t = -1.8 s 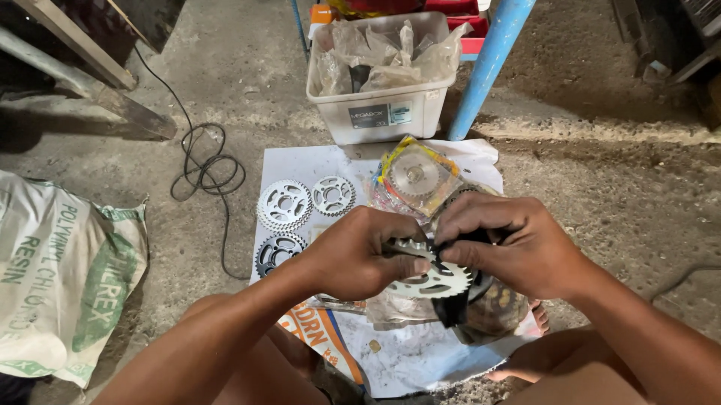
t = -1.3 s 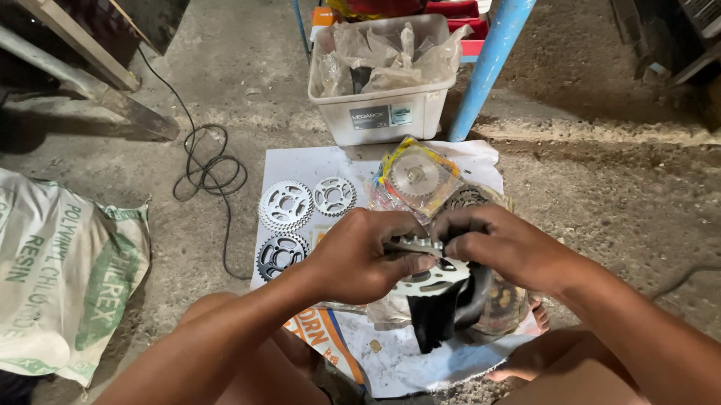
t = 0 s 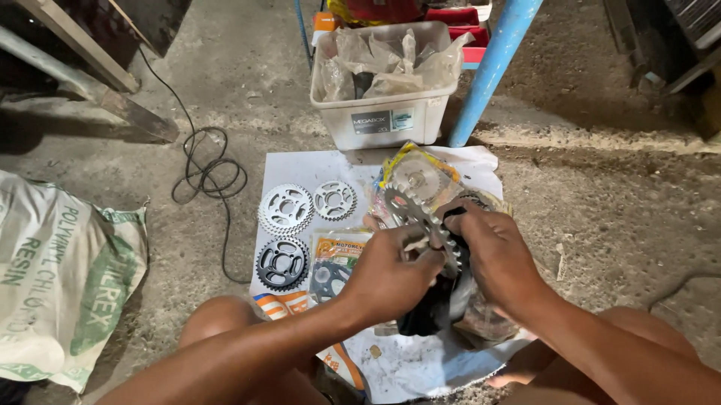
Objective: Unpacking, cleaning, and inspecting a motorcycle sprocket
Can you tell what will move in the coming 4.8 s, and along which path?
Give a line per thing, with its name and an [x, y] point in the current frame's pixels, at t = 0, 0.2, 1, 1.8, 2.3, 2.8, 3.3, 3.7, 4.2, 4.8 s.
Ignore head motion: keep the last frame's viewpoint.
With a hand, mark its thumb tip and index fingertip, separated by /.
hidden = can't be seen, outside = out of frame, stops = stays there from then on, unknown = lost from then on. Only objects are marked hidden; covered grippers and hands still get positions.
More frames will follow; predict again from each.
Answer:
silver motorcycle sprocket: [421, 231] [415, 227] [403, 207] [400, 206] [409, 211] [407, 208] [407, 208] [412, 209] stops
black cleaning rag: [439, 287] [440, 278] [455, 294] [458, 281] [465, 308] [479, 289] [466, 287] [467, 300] [468, 304] [474, 291]
left hand: [435, 256]/[441, 257] [431, 244]/[441, 247] [423, 243]/[422, 231] [423, 241]/[418, 232] [428, 252]/[430, 239] [427, 246]/[420, 246] [428, 246]/[414, 246] [429, 249]/[427, 239] stops
right hand: [462, 219]/[437, 234] [446, 220]/[429, 230] [455, 241]/[438, 225] [457, 239]/[445, 209] [463, 261]/[453, 237] [515, 225]/[474, 221] [465, 241]/[463, 221] [468, 250]/[450, 228] [477, 253]/[458, 237] [466, 256]/[452, 210]

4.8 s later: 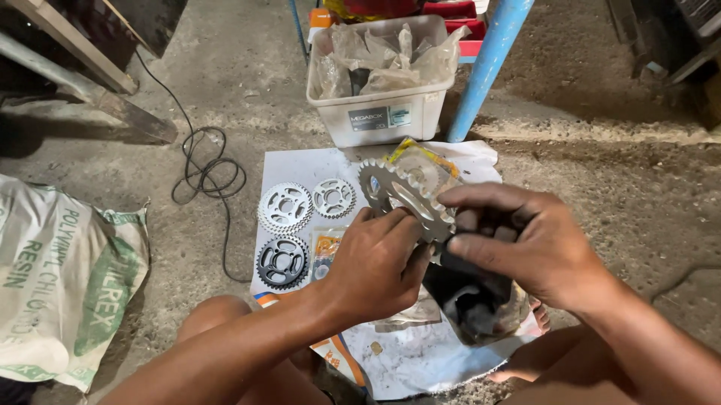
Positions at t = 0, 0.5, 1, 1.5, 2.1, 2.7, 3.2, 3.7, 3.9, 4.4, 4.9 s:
silver motorcycle sprocket: [407, 209] [411, 209] [409, 210] [417, 216] [422, 219] [402, 219] [409, 223] [397, 219] [394, 217] [401, 217] [400, 208]
black cleaning rag: [469, 290] [460, 304] [470, 279] [461, 293] [444, 286] [432, 294] [439, 271] [424, 269] [418, 267] [433, 269] [425, 270]
left hand: [426, 249]/[420, 241] [423, 255]/[421, 245] [416, 248]/[412, 241] [419, 251]/[416, 245] [417, 191]/[431, 203] [401, 193]/[421, 213] [425, 196]/[431, 223] [404, 178]/[409, 214] [395, 173]/[406, 210] [418, 182]/[423, 215] [414, 190]/[418, 216]
right hand: [460, 255]/[445, 208] [463, 256]/[443, 224] [472, 230]/[465, 196] [453, 244]/[435, 227] [428, 242]/[420, 230] [400, 254]/[406, 238] [409, 226]/[421, 222] [411, 233]/[411, 222] [407, 247]/[400, 216] [432, 238]/[412, 225] [420, 229]/[410, 219]

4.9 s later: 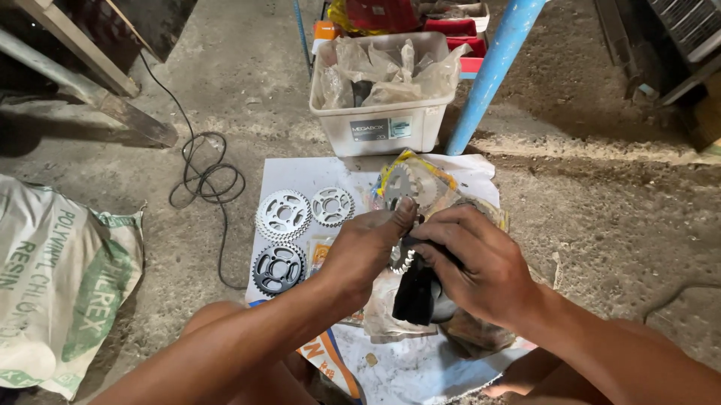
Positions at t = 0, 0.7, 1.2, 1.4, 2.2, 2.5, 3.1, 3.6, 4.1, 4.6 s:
silver motorcycle sprocket: [401, 220] [410, 229] [406, 230] [410, 228] [409, 235] [408, 228] [406, 217] [409, 222] [415, 222] [422, 222]
black cleaning rag: [426, 283] [440, 280] [431, 275] [436, 275] [431, 280] [431, 287] [443, 282] [434, 285] [444, 283] [443, 280]
left hand: [417, 203]/[418, 229] [426, 210]/[426, 235] [413, 200]/[420, 227] [411, 198]/[421, 223] [410, 212]/[427, 237] [407, 209]/[425, 231] [402, 203]/[419, 229] [414, 211]/[417, 248] [416, 219]/[430, 230] [437, 249]/[440, 237]
right hand: [421, 243]/[413, 233] [428, 241]/[420, 235] [427, 247]/[415, 235] [427, 238]/[419, 229] [439, 256]/[420, 234] [433, 257]/[419, 235] [445, 242]/[441, 224] [438, 249]/[427, 230] [449, 234]/[446, 214] [452, 238]/[443, 221]

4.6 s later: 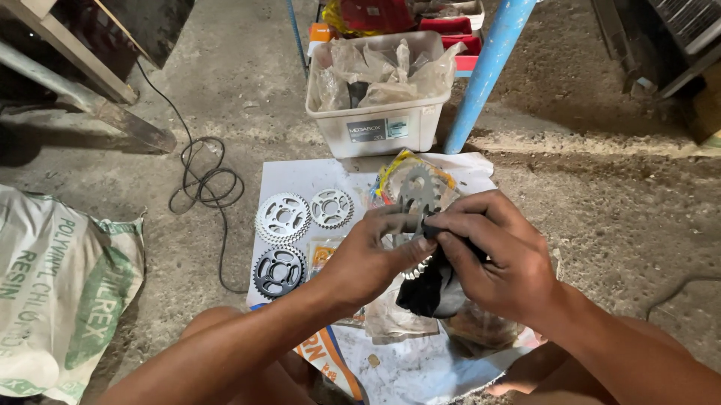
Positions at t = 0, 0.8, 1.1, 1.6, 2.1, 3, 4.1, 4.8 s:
black cleaning rag: [437, 279] [439, 281] [448, 273] [448, 286] [450, 275] [448, 277] [450, 284] [453, 272]
left hand: [431, 248]/[435, 235] [433, 251]/[429, 243] [433, 250]/[425, 247] [436, 247]/[433, 257] [434, 244]/[434, 250] [430, 252]/[423, 242] [429, 247]/[420, 247] [430, 247]/[429, 242]
right hand: [445, 236]/[435, 220] [453, 233]/[441, 217] [452, 229]/[442, 212] [456, 238]/[443, 217] [458, 233]/[448, 213] [455, 239]/[440, 218] [451, 239]/[438, 222] [467, 225]/[461, 208]

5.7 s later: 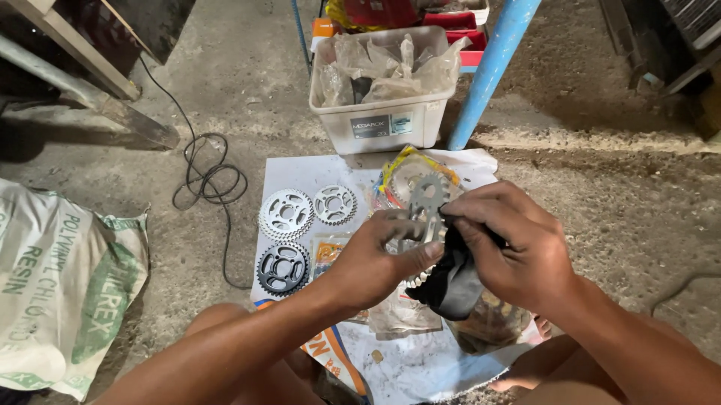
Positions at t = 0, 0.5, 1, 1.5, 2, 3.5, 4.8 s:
black cleaning rag: [451, 275] [465, 270] [460, 270] [457, 276] [464, 271] [467, 273] [470, 267]
left hand: [435, 250]/[429, 241] [441, 253]/[436, 240] [436, 251]/[428, 242] [435, 249]/[428, 240] [443, 257]/[442, 241] [440, 261]/[428, 244] [441, 263]/[434, 247]
right hand: [463, 225]/[450, 209] [470, 222]/[468, 202] [462, 232]/[457, 206] [460, 225]/[455, 203] [475, 222]/[470, 200] [466, 225]/[463, 204] [471, 224]/[466, 208]

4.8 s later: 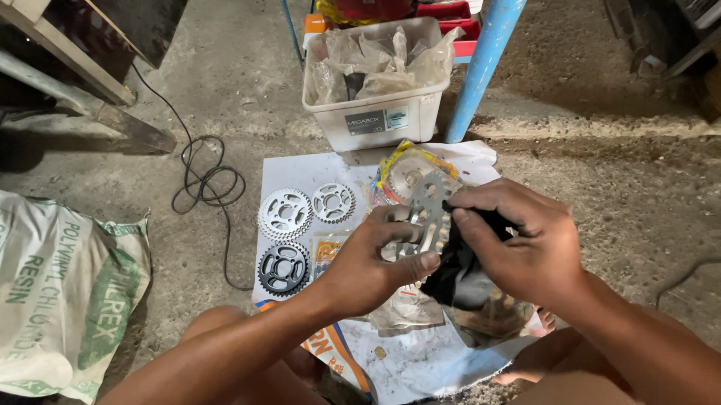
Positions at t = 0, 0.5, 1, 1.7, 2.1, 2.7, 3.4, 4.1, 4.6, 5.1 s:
black cleaning rag: [462, 264] [460, 274] [465, 260] [462, 271] [457, 267] [466, 271] [456, 273] [448, 277] [454, 271] [461, 271]
left hand: [433, 261]/[427, 244] [431, 262]/[424, 245] [430, 260]/[428, 246] [429, 256]/[421, 248] [429, 261]/[422, 250] [425, 249]/[421, 238] [432, 273]/[430, 244] [434, 250]/[425, 262] [431, 245]/[420, 224] [441, 258]/[429, 259]
right hand: [461, 221]/[456, 205] [463, 216]/[461, 206] [457, 227]/[458, 201] [457, 226]/[452, 201] [457, 227]/[454, 205] [465, 225]/[464, 205] [465, 223]/[456, 203] [459, 224]/[452, 203] [455, 224]/[446, 206] [479, 204]/[475, 181]

